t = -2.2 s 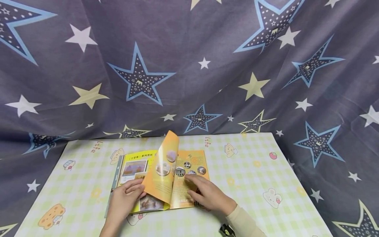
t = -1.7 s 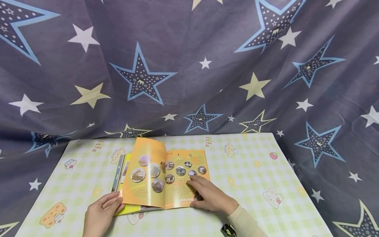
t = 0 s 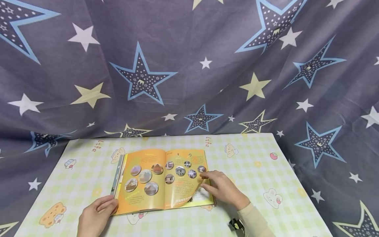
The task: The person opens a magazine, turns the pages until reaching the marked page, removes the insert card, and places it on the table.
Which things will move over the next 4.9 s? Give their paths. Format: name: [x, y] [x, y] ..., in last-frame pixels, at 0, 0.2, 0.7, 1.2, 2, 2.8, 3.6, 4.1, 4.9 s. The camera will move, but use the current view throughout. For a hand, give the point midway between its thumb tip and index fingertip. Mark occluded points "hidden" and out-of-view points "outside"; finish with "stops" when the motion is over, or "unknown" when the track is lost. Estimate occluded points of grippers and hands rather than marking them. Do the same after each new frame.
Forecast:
left hand: [113, 195] [119, 193] [138, 183] [156, 179] [161, 181] [142, 184] [112, 199] [112, 194] [119, 189]
right hand: [195, 180] [195, 176] [189, 174] [182, 181] [177, 182] [182, 183] [183, 195] [184, 196] [195, 175]

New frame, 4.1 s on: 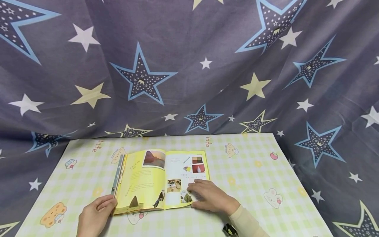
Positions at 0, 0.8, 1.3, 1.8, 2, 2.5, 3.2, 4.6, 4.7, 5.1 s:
left hand: [113, 194] [120, 188] [136, 182] [155, 180] [163, 181] [154, 181] [114, 195] [116, 191] [119, 189] [135, 182]
right hand: [185, 196] [195, 175] [190, 173] [181, 179] [178, 180] [180, 179] [182, 195] [196, 179] [196, 177] [190, 175]

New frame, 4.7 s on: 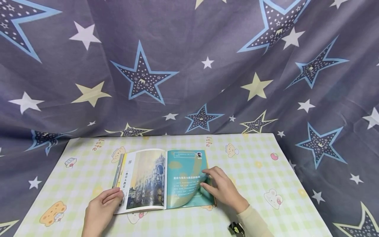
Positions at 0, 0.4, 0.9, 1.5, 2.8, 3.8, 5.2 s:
left hand: [119, 188] [135, 182] [153, 178] [161, 181] [111, 196] [112, 194] [146, 182]
right hand: [197, 177] [190, 175] [180, 180] [176, 183] [182, 194] [194, 184] [181, 175]

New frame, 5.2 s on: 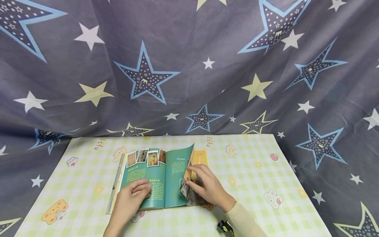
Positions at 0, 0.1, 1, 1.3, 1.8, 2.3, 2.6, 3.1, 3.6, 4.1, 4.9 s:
left hand: [147, 181] [151, 181] [158, 180] [146, 180] [128, 186] [118, 190] [116, 191] [123, 190] [139, 186] [139, 192] [140, 195]
right hand: [182, 174] [181, 176] [182, 175] [189, 170] [190, 169] [190, 168] [191, 169] [189, 169] [189, 169] [187, 167] [179, 166]

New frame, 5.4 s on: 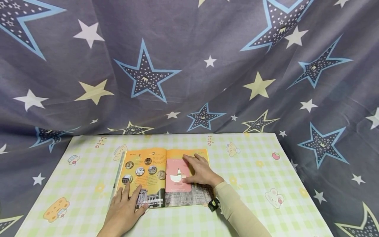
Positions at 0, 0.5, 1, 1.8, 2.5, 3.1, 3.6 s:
pink card with duck picture: [178, 175] [178, 175] [179, 176] [185, 169] [207, 167] [233, 166] [238, 168]
right hand: [179, 167] [178, 166] [180, 161] [190, 155] [211, 152] [234, 153] [238, 154]

